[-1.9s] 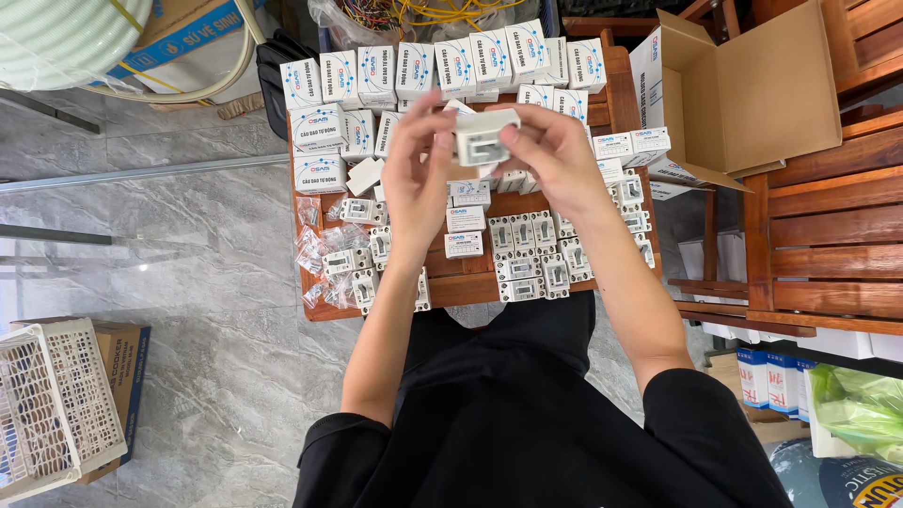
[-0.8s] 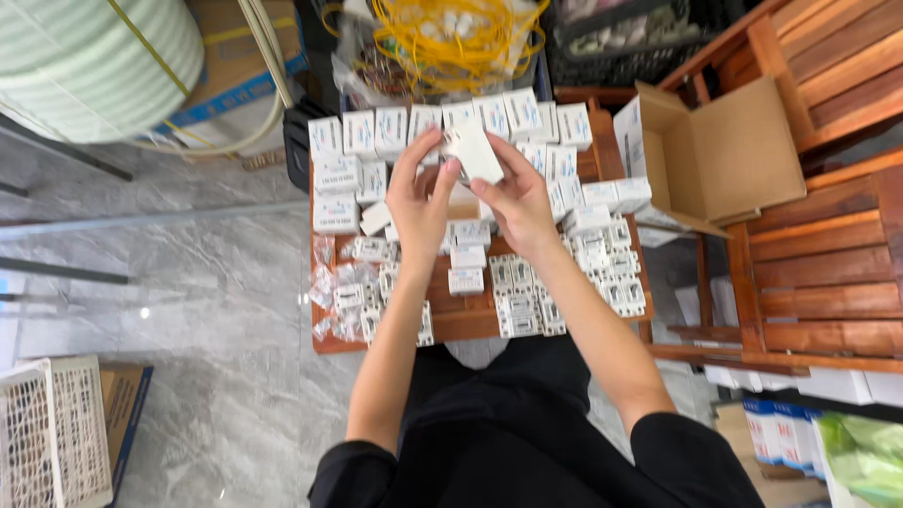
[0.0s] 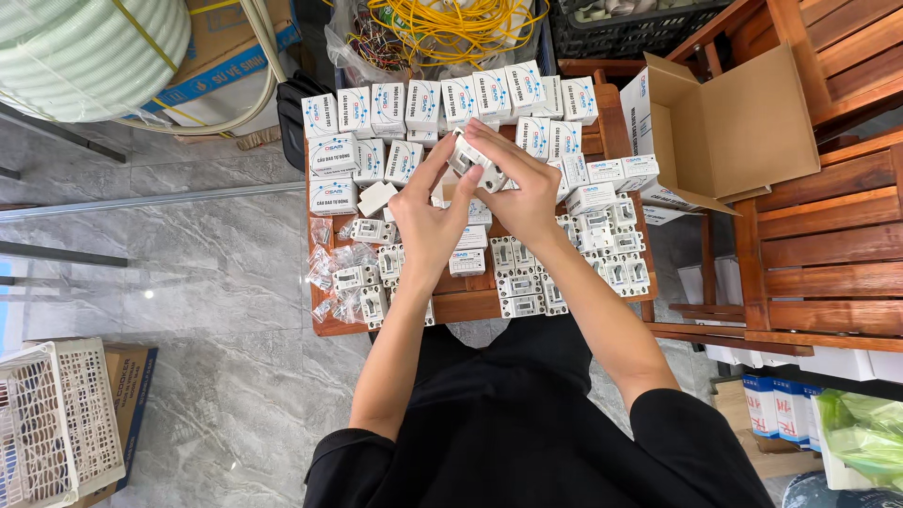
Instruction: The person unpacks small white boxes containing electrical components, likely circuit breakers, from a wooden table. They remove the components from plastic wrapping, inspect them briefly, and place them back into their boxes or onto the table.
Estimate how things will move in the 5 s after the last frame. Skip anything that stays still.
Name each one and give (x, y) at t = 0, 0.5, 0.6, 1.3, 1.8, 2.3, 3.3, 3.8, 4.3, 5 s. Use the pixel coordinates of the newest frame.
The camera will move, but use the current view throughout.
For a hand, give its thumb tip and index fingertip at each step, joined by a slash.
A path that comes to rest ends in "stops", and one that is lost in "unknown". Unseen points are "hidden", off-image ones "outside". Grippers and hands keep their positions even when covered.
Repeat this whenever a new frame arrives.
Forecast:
white circuit breaker: (478, 162) (467, 170) (466, 164) (473, 157) (486, 165) (480, 159) (487, 161) (476, 165) (464, 175) (464, 176)
left hand: (477, 167)/(452, 142) (450, 165)/(448, 140) (460, 173)/(439, 140) (444, 173)/(454, 159) (459, 213)/(429, 166) (469, 209)/(439, 196) (469, 204)/(460, 180) (465, 207)/(438, 152) (457, 207)/(430, 154) (457, 206)/(433, 158)
right hand: (458, 164)/(463, 140) (454, 174)/(468, 150) (453, 175)/(469, 144) (493, 155)/(477, 128) (482, 166)/(494, 134) (459, 164)/(499, 123) (464, 171)/(495, 128) (463, 181)/(483, 136) (457, 186)/(469, 160) (462, 180)/(471, 178)

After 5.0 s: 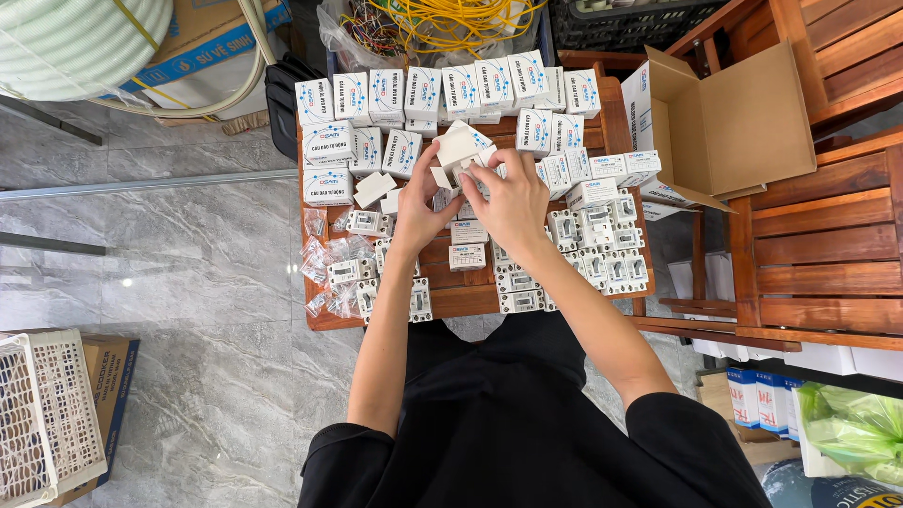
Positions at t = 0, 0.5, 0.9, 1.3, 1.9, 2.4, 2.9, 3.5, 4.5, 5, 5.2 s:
small clear bag of screws: (315, 222) (315, 222) (312, 222) (301, 212) (469, 172) (471, 163) (469, 174) (467, 171) (452, 177) hidden hidden
left hand: (456, 201)/(433, 150) (419, 206)/(405, 165) (312, 223)/(295, 222) (301, 205)/(295, 204) (466, 185)/(454, 157) (471, 190)/(459, 152) (466, 185)/(459, 164) (446, 171)/(436, 153) (448, 194)/(440, 168) stops
right hand: (465, 174)/(474, 172) (457, 196)/(476, 137) (457, 192)/(479, 141) (474, 173)/(494, 132) (473, 177)/(466, 167) (477, 166)/(469, 154) (478, 181)/(476, 167) (483, 179)/(479, 164) (447, 179)/(447, 178) (447, 184)/(458, 179) (455, 175)/(460, 179)

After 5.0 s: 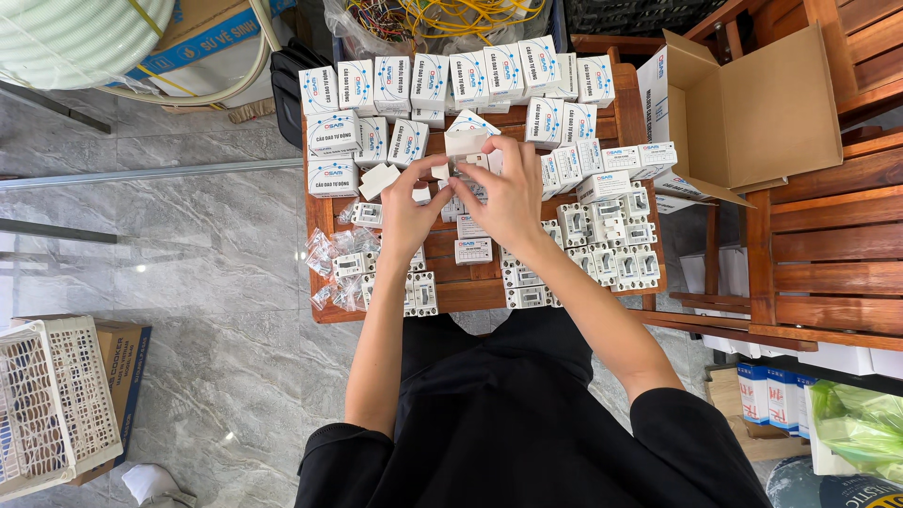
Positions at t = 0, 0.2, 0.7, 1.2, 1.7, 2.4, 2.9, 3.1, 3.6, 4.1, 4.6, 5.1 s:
left hand: (450, 188)/(443, 161) (454, 188)/(445, 161) (455, 188)/(445, 159) (455, 187)/(445, 156) (456, 187)/(436, 148) (454, 180)/(461, 161) (455, 180)/(445, 153) (455, 180)/(448, 143) (454, 179)/(458, 161) (456, 180)/(459, 160) (456, 181)/(461, 166) (458, 180)/(472, 177)
right hand: (452, 176)/(463, 172) (461, 167)/(465, 171) (462, 164)/(468, 169) (463, 163)/(460, 164) (471, 158)/(470, 151) (491, 137)/(497, 116) (484, 165)/(482, 146) (486, 161)/(484, 146) (480, 171)/(479, 160) (476, 169)/(473, 163) (479, 171)/(477, 169) (477, 178)/(476, 174)

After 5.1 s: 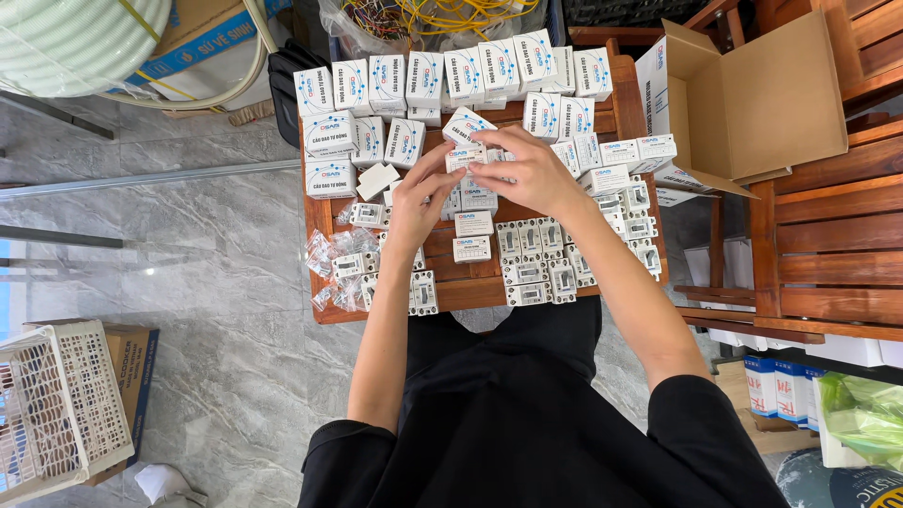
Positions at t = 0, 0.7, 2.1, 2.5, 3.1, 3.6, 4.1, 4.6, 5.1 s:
small white printed box: (467, 158) (523, 192) (517, 202) stops
small white printed box: (593, 73) (593, 73) (614, 53) (520, 113) (489, 153) (497, 156) (496, 161) (475, 141) (472, 138)
left hand: (453, 176)/(466, 172) (456, 183)/(456, 157) (458, 177)/(463, 163) (470, 167)/(454, 128) (481, 178)/(461, 160) (470, 189)/(464, 152) (438, 176)/(464, 150) (478, 154)/(469, 112) (470, 148)/(462, 116)
right hand: (472, 173)/(470, 169) (531, 198)/(532, 199) (618, 62)/(639, 59) (522, 134)/(536, 93) (494, 169)/(493, 124) (493, 176)/(495, 131) (495, 180)/(496, 135) (478, 168)/(486, 125) (472, 160)/(483, 126)

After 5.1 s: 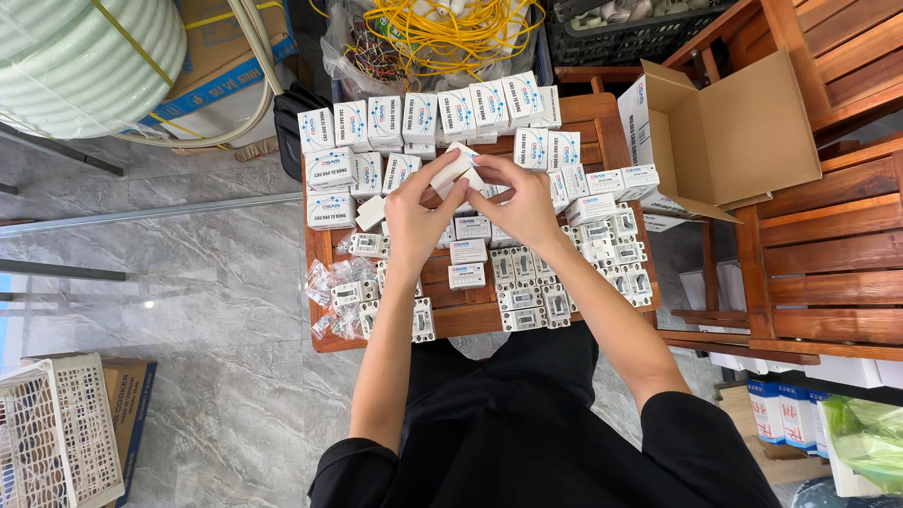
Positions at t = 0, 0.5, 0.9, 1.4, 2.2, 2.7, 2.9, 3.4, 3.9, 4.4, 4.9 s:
small white printed box: (461, 174) (472, 167) (465, 183) (465, 194) stops
white circuit breaker: (597, 230) (597, 230) (597, 230) (597, 230) (597, 230) (602, 231) (601, 236) (487, 165) (471, 148) (467, 144) (469, 153)
left hand: (461, 182)/(453, 153) (438, 175)/(430, 138) (430, 184)/(440, 162) (438, 198)/(444, 174) (468, 230)/(424, 175) (456, 231)/(420, 188) (441, 218)/(407, 188) (496, 191)/(459, 148) (479, 185)/(437, 138) (445, 164)/(433, 133) (460, 175)/(407, 136)
right hand: (463, 193)/(473, 162) (506, 158)/(493, 153) (497, 173)/(487, 168) (492, 194)/(482, 180) (582, 217)/(600, 207) (586, 244)/(615, 218) (595, 226)/(620, 209) (509, 164)/(506, 141) (484, 165)/(494, 132) (479, 169)/(486, 133) (508, 148)/(506, 110)

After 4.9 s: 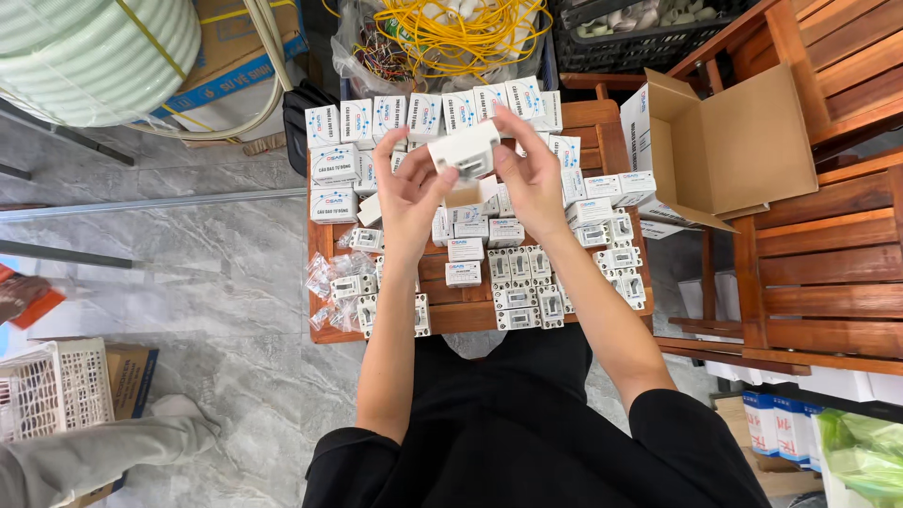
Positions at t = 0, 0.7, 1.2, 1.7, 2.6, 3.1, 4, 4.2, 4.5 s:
white circuit breaker: (464, 150) (457, 153) (451, 151) (469, 153) (471, 177) (467, 180) (462, 189) (462, 191) (468, 187)
left hand: (456, 171)/(406, 132) (459, 174)/(440, 145) (443, 173)/(426, 144) (454, 199)/(423, 159) (463, 214)/(436, 168) stops
right hand: (502, 146)/(502, 110) (478, 167)/(482, 121) (475, 159)/(483, 122) (478, 163)/(497, 107) (446, 171)/(489, 163) (456, 169)/(486, 160) (448, 199)/(468, 177) (449, 196)/(462, 179) (461, 188)/(464, 168)

